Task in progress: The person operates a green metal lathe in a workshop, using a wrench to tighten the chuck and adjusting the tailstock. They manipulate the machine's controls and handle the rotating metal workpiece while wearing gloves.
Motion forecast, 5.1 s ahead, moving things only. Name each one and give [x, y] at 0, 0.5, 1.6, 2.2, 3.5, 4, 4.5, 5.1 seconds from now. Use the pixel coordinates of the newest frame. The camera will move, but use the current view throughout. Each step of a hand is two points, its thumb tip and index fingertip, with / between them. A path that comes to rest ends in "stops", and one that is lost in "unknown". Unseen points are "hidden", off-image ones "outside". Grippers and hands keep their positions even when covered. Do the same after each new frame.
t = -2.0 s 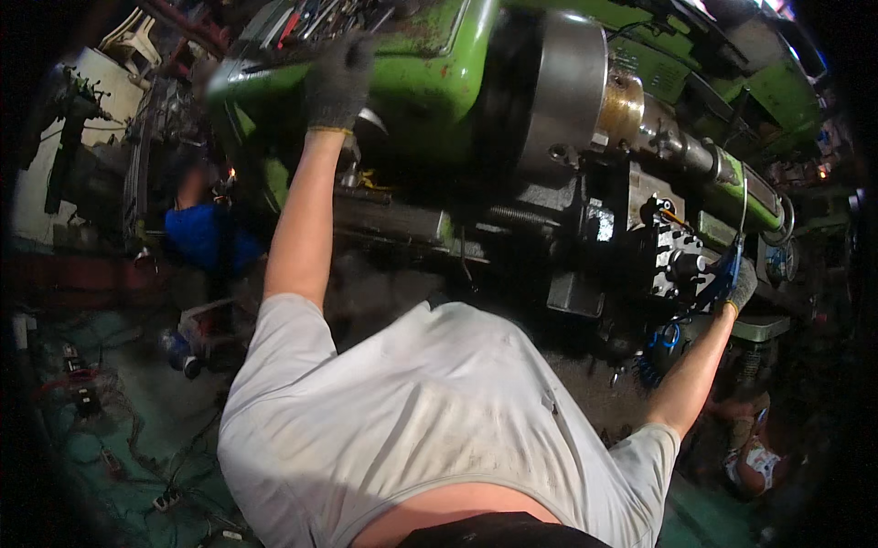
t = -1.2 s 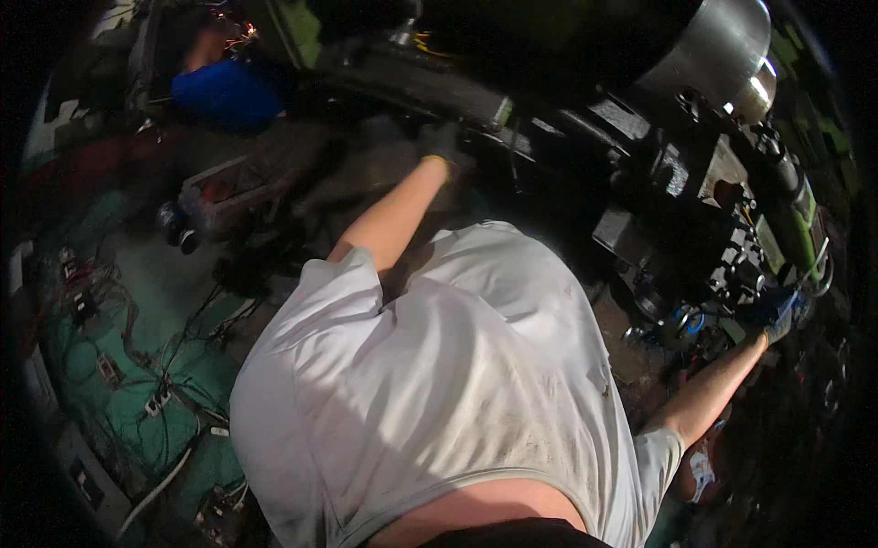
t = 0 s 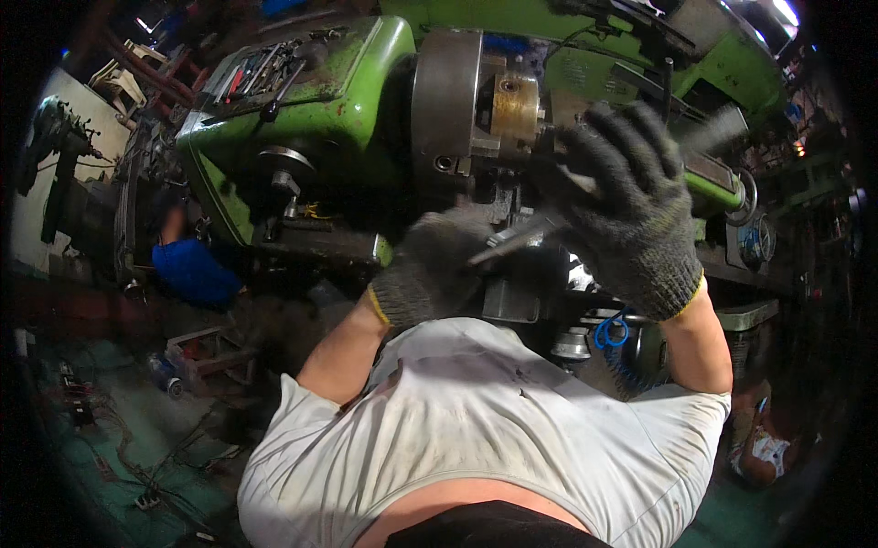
long steel chuck wrench with pipe handle: [604, 195] [600, 95] [571, 60] [585, 70] [574, 65] [590, 65] [748, 143] [750, 210]
large round lathe chuck: [453, 104] [444, 102] [449, 111] [449, 111] [449, 111] [447, 115] [445, 118] [441, 123]
left hand: [474, 265]/[487, 237] [424, 71]/[411, 58] [502, 50]/[505, 40] [510, 49]/[508, 41] [507, 21]/[512, 8] [481, 37]/[462, 20] [480, 38]/[432, 24] [465, 48]/[428, 26]
right hand: [573, 227]/[564, 173] [634, 137]/[658, 140] [636, 98]/[644, 91] [658, 132]/[686, 140] [656, 144]/[675, 144] [648, 117]/[663, 121] [754, 225]/[756, 220] [740, 310]/[739, 313]

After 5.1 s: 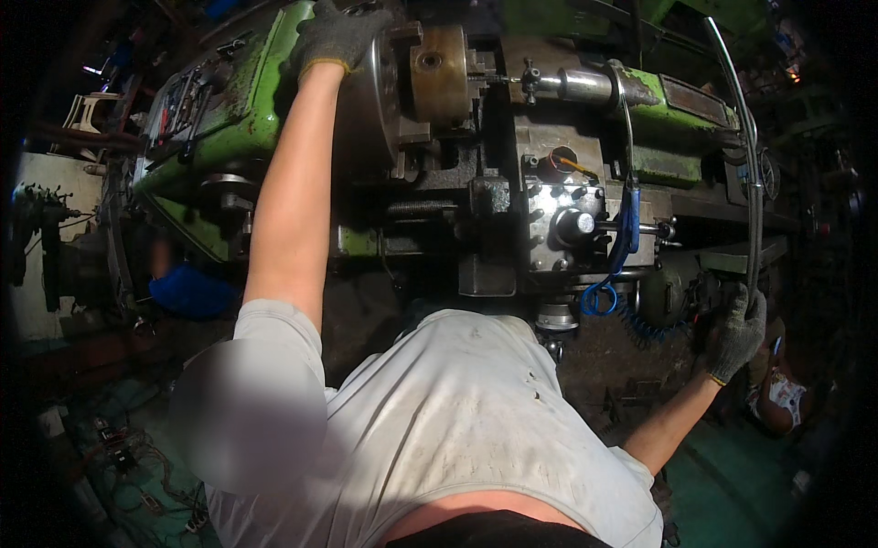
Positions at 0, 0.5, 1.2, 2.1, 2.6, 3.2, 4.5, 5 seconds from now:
long steel chuck wrench with pipe handle: [753, 164] [799, 223] [748, 143] [765, 133] [763, 139] [742, 143] [576, 9] outside
large round lathe chuck: [370, 103] [374, 95] [358, 74] [352, 86] [362, 76] [347, 103] [369, 66] [374, 80]
left hand: [380, 15]/[339, 1] [386, 58]/[321, 40] [360, 62]/[303, 44] [342, 43]/[302, 19] [348, 111]/[306, 80] [411, 185]/[368, 157] [396, 81]/[329, 55] [416, 152]/[330, 133]
right hand: [743, 285]/[742, 285] [746, 310]/[744, 306] [692, 208]/[689, 206] [694, 207]/[686, 212] [690, 210]/[683, 216] [692, 218]/[687, 218] [680, 118]/[692, 107] [633, 65]/[652, 57]

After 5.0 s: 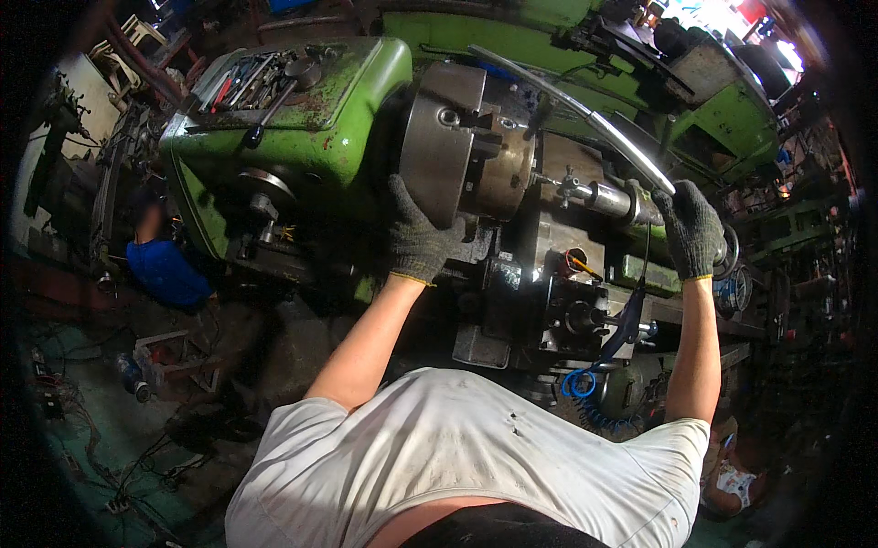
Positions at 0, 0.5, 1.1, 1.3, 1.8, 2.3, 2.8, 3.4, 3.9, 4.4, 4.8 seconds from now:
long steel chuck wrench with pipe handle: [593, 116] [560, 87] [556, 84] [570, 91] [565, 85] [568, 92] [564, 87] [575, 93] [697, 143] [765, 244] [744, 361]
large round lathe chuck: [442, 144] [445, 146] [442, 182] [442, 182] [442, 182] [442, 182] [442, 182] [448, 164] [429, 149] [427, 161] [437, 158]
left hand: [463, 223]/[390, 178] [457, 225]/[394, 179] [501, 83]/[490, 78] [515, 87]/[506, 74] [514, 74]/[501, 68] [505, 75]/[500, 71] [502, 72]/[497, 66] [485, 74]/[450, 41] [465, 49]/[437, 34] [479, 81]/[426, 47] [471, 102]/[424, 62]
right hand: [661, 195]/[675, 190] [639, 144]/[652, 135] [635, 120]/[645, 106] [656, 139]/[669, 134] [647, 126]/[665, 127] [653, 140]/[672, 141] [654, 140]/[674, 140] [630, 129]/[642, 123] [634, 100]/[647, 101] [737, 336]/[742, 326] [701, 411]/[703, 414]

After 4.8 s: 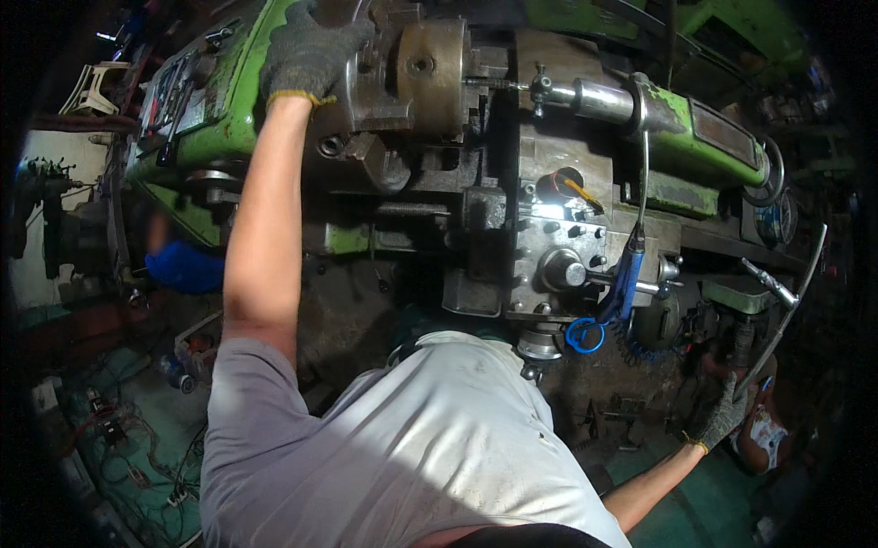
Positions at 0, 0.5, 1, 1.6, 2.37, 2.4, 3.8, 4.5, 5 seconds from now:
long steel chuck wrench with pipe handle: [785, 322] [784, 294] [790, 259] outside outside outside outside [539, 6] outside
large round lathe chuck: [350, 99] [339, 97] [348, 94] [337, 69] [339, 98] [339, 98] [339, 98] [339, 98] [379, 79]
left hand: [366, 24]/[307, 2] [373, 130]/[289, 99] [396, 202]/[320, 182] [383, 118]/[288, 78] outside outside outside outside outside
right hand: [730, 377]/[733, 377] [733, 368]/[743, 361] [747, 339]/[754, 330] [655, 59]/[675, 45] [586, 22]/[601, 9] [588, 28]/[600, 11] [652, 94]/[695, 120] [659, 127]/[701, 136] [658, 64]/[678, 70]

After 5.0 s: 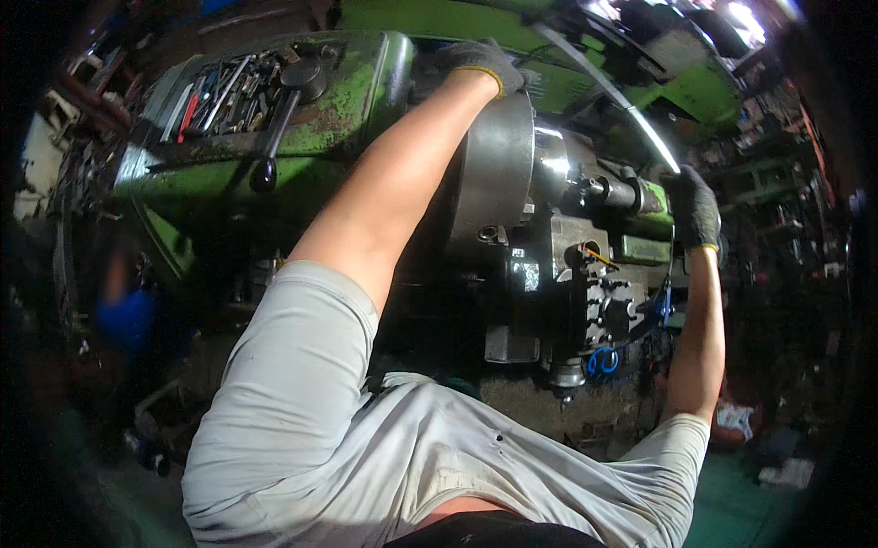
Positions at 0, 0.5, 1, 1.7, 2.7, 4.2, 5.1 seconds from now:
long steel chuck wrench with pipe handle: [628, 107] [700, 134] [653, 128] [611, 112] [612, 112] [617, 99] [583, 91]
large round lathe chuck: [494, 162] [440, 152] [467, 162] [490, 142] [469, 164] [472, 155] [478, 187]
left hand: [526, 74]/[488, 34] [472, 71]/[447, 59] [499, 91]/[449, 51] [491, 174]/[469, 132] [483, 245]/[437, 224] [496, 216]/[434, 177] [468, 263]/[407, 246]
right hand: [670, 177]/[678, 178] [720, 227]/[723, 215] [697, 203]/[702, 198] [667, 170]/[674, 159] [670, 171]/[674, 157] [666, 156]/[672, 144] [645, 136]/[650, 131]

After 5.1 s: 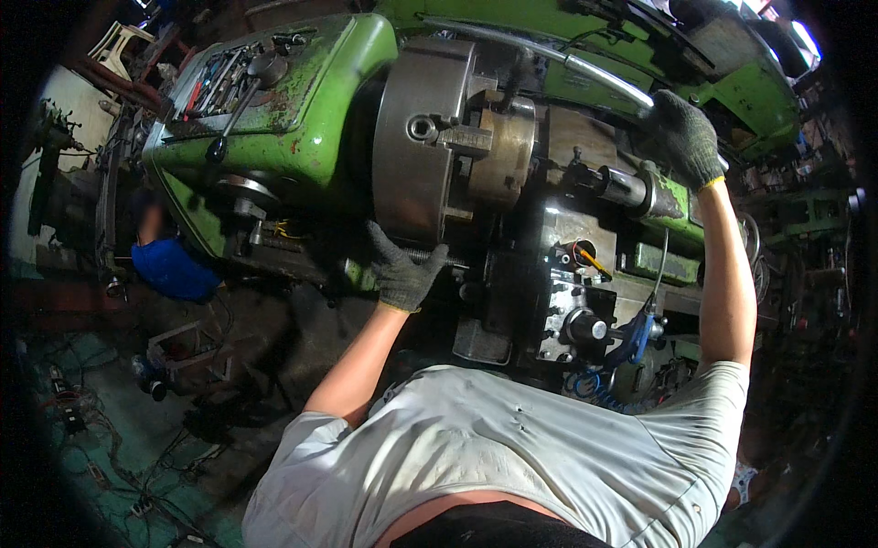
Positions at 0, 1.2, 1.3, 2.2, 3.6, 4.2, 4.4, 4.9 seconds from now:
long steel chuck wrench with pipe handle: [569, 60] [583, 69] [570, 61] [577, 68] [738, 335] [742, 334] [742, 332] [726, 198]
left hand: [435, 246]/[367, 220] [495, 42]/[490, 41] [484, 43]/[478, 40] [497, 49]/[486, 46] [458, 81]/[394, 38] [447, 206]/[366, 158] [438, 235]/[362, 190] [455, 142]/[389, 80]
right hand: [649, 114]/[659, 110] [687, 131]/[703, 127] [672, 123]/[691, 121] [682, 140]/[700, 140] [707, 395]/[712, 391] [704, 399]/[706, 393] [705, 405]/[709, 397] [729, 336]/[737, 320]

